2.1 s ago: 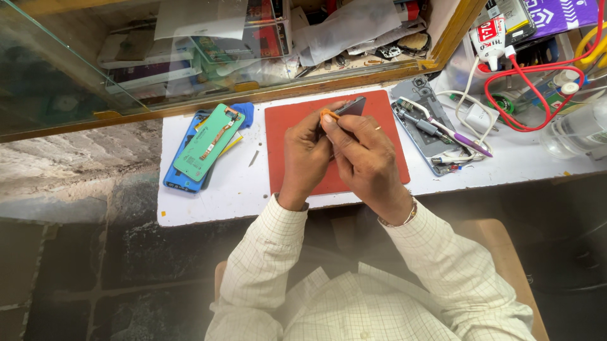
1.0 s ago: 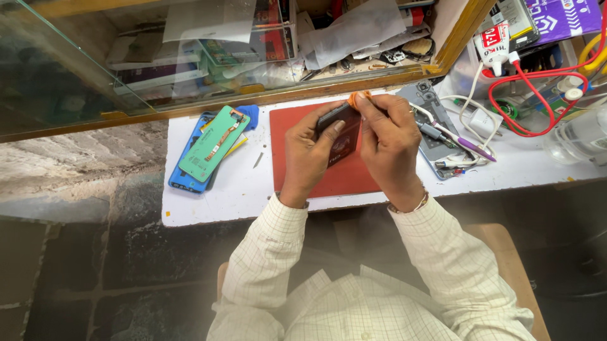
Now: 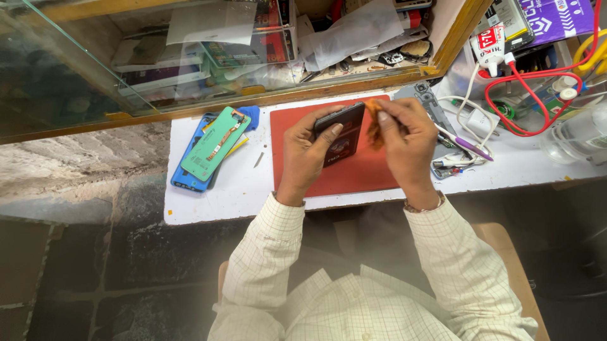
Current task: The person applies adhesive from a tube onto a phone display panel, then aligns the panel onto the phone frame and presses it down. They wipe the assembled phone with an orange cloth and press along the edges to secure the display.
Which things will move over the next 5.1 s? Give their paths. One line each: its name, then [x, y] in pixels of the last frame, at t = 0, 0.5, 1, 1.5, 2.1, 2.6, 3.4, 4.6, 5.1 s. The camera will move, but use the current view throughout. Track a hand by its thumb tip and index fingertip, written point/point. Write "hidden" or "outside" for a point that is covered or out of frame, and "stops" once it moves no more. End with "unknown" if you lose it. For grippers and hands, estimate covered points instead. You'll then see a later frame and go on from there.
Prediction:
black smartphone with open back: [338, 134] [322, 145] [330, 152] [327, 154] [331, 154] [327, 156] [324, 157] [351, 150] [354, 166]
orange cloth: [374, 121] [326, 118] [311, 135] [369, 129] [289, 142] [315, 137] [357, 128] [457, 131] [457, 131]
left hand: [339, 126]/[341, 108] [318, 139]/[319, 119] [299, 156]/[294, 140] [293, 157]/[289, 143] [293, 160]/[290, 145] [294, 159]/[290, 144] [292, 160]/[287, 145] [379, 201]/[390, 175] [324, 194]/[310, 141]
right hand: [381, 116]/[376, 106] [333, 128]/[332, 110] [320, 147]/[312, 129] [372, 141]/[370, 124] [292, 160]/[284, 141] [321, 150]/[311, 138] [361, 138]/[355, 118] [373, 156]/[357, 148] [360, 155]/[341, 149]

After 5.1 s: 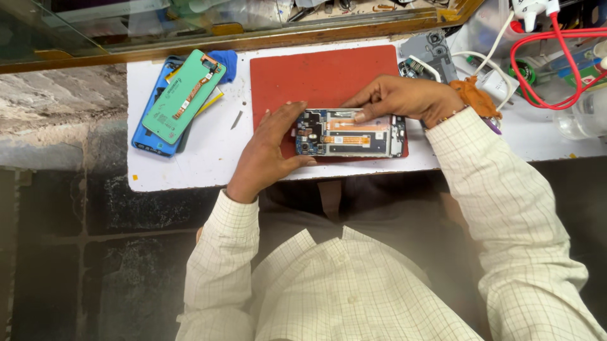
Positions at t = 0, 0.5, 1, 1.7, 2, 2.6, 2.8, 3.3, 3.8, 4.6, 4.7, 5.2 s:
left hand: [314, 165]/[301, 103] [311, 163]/[299, 111] [325, 146]/[318, 131] [334, 137]/[321, 134] [319, 128]/[313, 124] [312, 152]/[309, 136] [313, 154]/[311, 136] [318, 159]/[321, 137] [322, 160]/[318, 134] [321, 164]/[319, 137] unknown
right hand: [357, 122]/[336, 112] [365, 116]/[361, 104] [356, 134]/[349, 121] [340, 145]/[343, 131] [340, 141]/[338, 133] [341, 141]/[333, 138] [340, 142]/[333, 140] [340, 143]/[335, 141] [339, 141]/[333, 137] [346, 163]/[339, 142] [346, 162]/[337, 142] [342, 168]/[332, 144]

